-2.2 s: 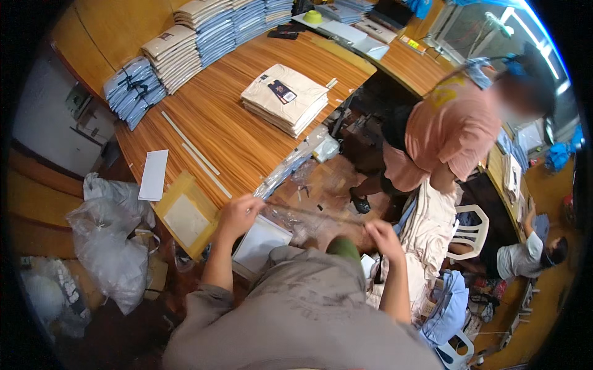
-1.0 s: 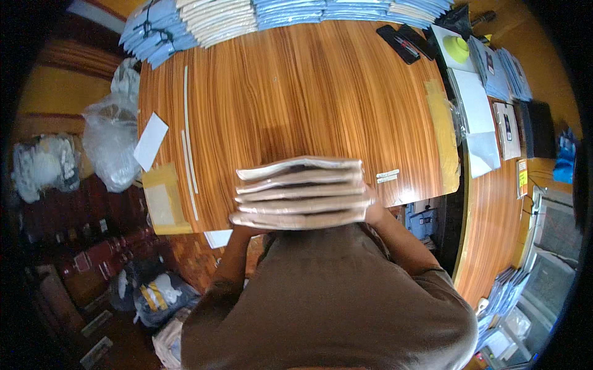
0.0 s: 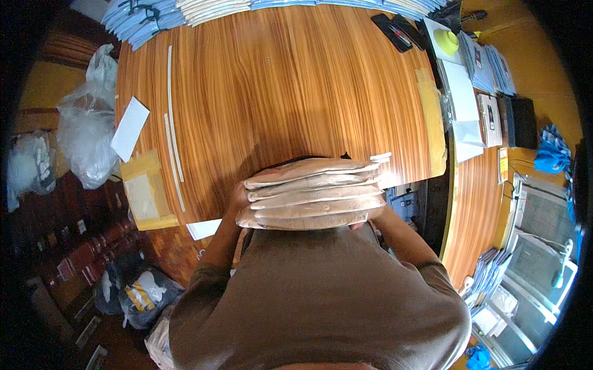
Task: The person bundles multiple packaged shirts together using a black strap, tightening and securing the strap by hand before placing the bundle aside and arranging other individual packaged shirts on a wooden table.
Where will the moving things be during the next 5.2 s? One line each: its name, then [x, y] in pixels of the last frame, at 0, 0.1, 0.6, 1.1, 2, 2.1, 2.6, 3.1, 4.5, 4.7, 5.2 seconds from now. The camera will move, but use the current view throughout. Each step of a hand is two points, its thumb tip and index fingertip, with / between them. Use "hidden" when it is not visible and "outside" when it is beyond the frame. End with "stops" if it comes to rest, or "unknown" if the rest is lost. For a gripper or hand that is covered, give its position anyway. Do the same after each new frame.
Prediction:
stack of cream packaged shirts: [311, 194] [303, 179] [292, 154] [296, 150] [296, 150] [296, 150] [296, 150] [305, 147] [269, 157] [269, 155] [282, 151]
black strap: [315, 157] [313, 157] [304, 157] [293, 157] [311, 149] [321, 153] [316, 144] [325, 162] [279, 151] [280, 152] [287, 154]
left hand: [268, 185]/[267, 173] [278, 188]/[274, 165] [254, 159]/[249, 163] [218, 160]/[210, 158] [321, 167]/[323, 159] [317, 162]/[319, 151] [311, 150]/[312, 136] [326, 168]/[324, 163] [273, 156]/[268, 150] [273, 154]/[270, 149] [250, 159]/[246, 160]
right hand: [351, 227]/[340, 189] [329, 210]/[328, 183] [337, 142]/[337, 145] [367, 162]/[374, 156] [312, 159]/[315, 150] [324, 166]/[331, 152] [328, 141]/[330, 139] [326, 173]/[334, 153] [255, 89]/[256, 82] [283, 162]/[298, 151] [327, 142]/[330, 151]

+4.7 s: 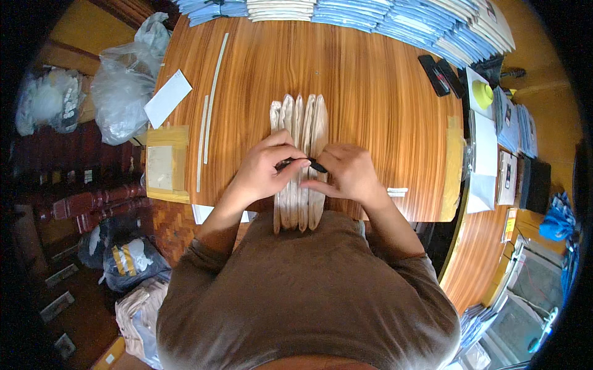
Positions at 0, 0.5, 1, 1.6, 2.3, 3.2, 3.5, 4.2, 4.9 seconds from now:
stack of cream packaged shirts: [299, 164] [313, 163] [313, 163] [313, 163] [320, 161] [333, 167] stops
black strap: [310, 164] [316, 168] [306, 168] [303, 164] [326, 159] [329, 166] [329, 167] [331, 160] [340, 155]
left hand: [304, 164]/[301, 159] [281, 163]/[277, 163] [294, 146]/[289, 148] [304, 143]/[308, 137] [318, 159]/[322, 153] [338, 178]/[329, 172] [328, 174]/[324, 164] [332, 166]/[333, 154] [345, 138]/[341, 135]
right hand: [310, 173]/[326, 167] [356, 165]/[356, 175] [307, 173]/[315, 172] [306, 171]/[311, 165] [324, 168]/[349, 163] [339, 166]/[351, 165] [340, 169]/[347, 168] [344, 163]/[346, 155] [336, 192]/[353, 193]

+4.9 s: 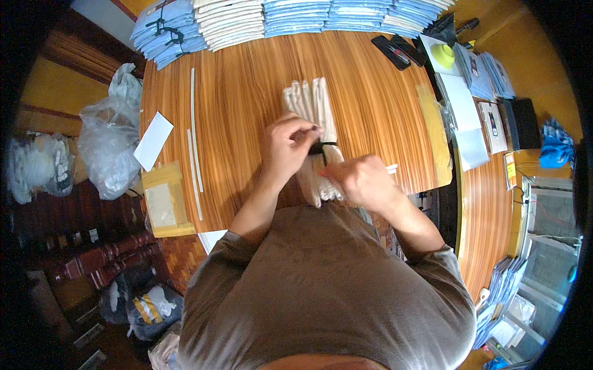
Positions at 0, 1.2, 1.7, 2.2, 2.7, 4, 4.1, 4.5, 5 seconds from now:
stack of cream packaged shirts: [312, 142] [327, 166] [326, 150] [321, 159] [321, 150] [307, 153] [303, 155] [301, 136] [295, 139]
black strap: [319, 147] [322, 167] [319, 157] [316, 163] [319, 156] [302, 150] [302, 155] [295, 137] [289, 141]
left hand: [318, 131]/[314, 129] [292, 164]/[280, 144] [270, 141]/[280, 141] [281, 164]/[277, 155] [317, 162]/[316, 138] [268, 125]/[247, 104] [283, 150]/[261, 128] [283, 137]/[255, 112] [293, 181]/[288, 179]
right hand: [325, 182]/[340, 179] [349, 162]/[365, 153] [386, 143]/[370, 137] [358, 155]/[360, 151] [328, 151]/[338, 127] [350, 213]/[344, 200] [374, 187]/[369, 182] [395, 50]/[399, 47] [396, 45]/[397, 47]

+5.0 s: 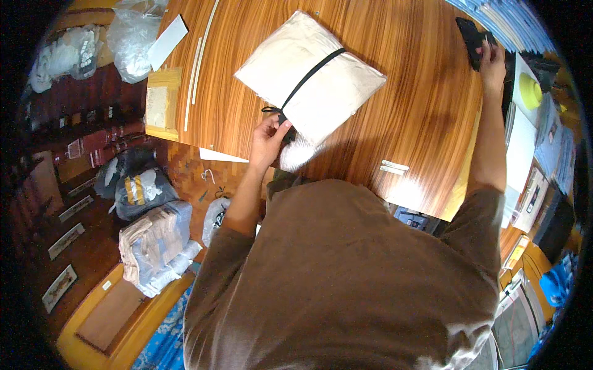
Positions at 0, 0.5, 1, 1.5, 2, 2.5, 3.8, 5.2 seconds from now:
stack of cream packaged shirts: [310, 78] [310, 78] [310, 78] [310, 78] [310, 78] [310, 78] [304, 102] [327, 124]
black strap: [304, 80] [310, 85] [319, 93] [320, 93] [317, 87] [307, 81] [316, 105] [337, 119]
small red thread snips: [485, 44] [311, 161] [286, 137] [279, 126] [282, 125] hidden [447, 70] [447, 70]
left hand: [287, 123]/[285, 119] [266, 126]/[268, 143] [272, 129]/[277, 140] [275, 131]/[272, 143] [275, 131]/[271, 143] [230, 196]/[228, 204] [297, 92]/[299, 66] [280, 106]/[276, 98]
right hand: [485, 42]/[485, 45] [320, 161]/[311, 169] [292, 134]/[292, 146] [276, 125]/[280, 139] [273, 125]/[281, 137] [360, 165]/[367, 163] [319, 87]/[333, 63] [379, 111]/[393, 94]

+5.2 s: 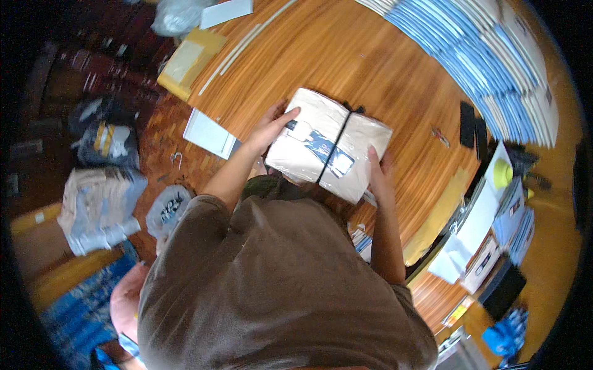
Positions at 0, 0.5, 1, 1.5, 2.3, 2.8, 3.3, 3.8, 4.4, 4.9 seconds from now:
stack of cream packaged shirts: [328, 145] [325, 146] [271, 145] [187, 165] [140, 157] [112, 149] [110, 136] [127, 160] [178, 168] [194, 187]
black strap: [335, 146] [346, 164] [296, 144] [200, 157] [150, 150] [119, 139] [113, 130] [126, 159] [180, 166] [193, 184]
left hand: [301, 111]/[295, 105] [317, 111]/[307, 106] [256, 128]/[261, 117] [171, 176]/[179, 176] [137, 162]/[145, 158] [109, 156]/[117, 153] [101, 159]/[113, 159] [136, 171]/[146, 169] [191, 166]/[197, 160] [199, 179]/[209, 183]
right hand: [377, 149]/[390, 141] [347, 135]/[359, 116] [310, 135]/[325, 132] [203, 140]/[211, 132] [148, 140]/[159, 137] [117, 118]/[127, 120] [118, 111]/[126, 114] [119, 156]/[126, 155] [170, 168]/[172, 166] [178, 176]/[179, 170]

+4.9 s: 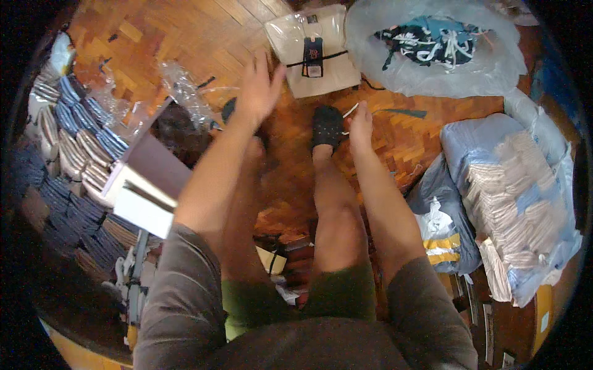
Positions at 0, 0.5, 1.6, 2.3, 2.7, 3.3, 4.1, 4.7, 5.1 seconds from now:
small pile of cream packaged shirts: hidden hidden [63, 332] [63, 332] [65, 328] hidden hidden [44, 299] hidden
left hand: [280, 71]/[257, 50] [152, 310]/[151, 296] [57, 306]/[70, 314] [51, 299]/[67, 310] [51, 299]/[67, 311] [52, 303]/[66, 313] [52, 314]/[72, 320] [48, 304]/[69, 320] unknown
right hand: [357, 100]/[353, 107] [392, 243]/[397, 240] unknown

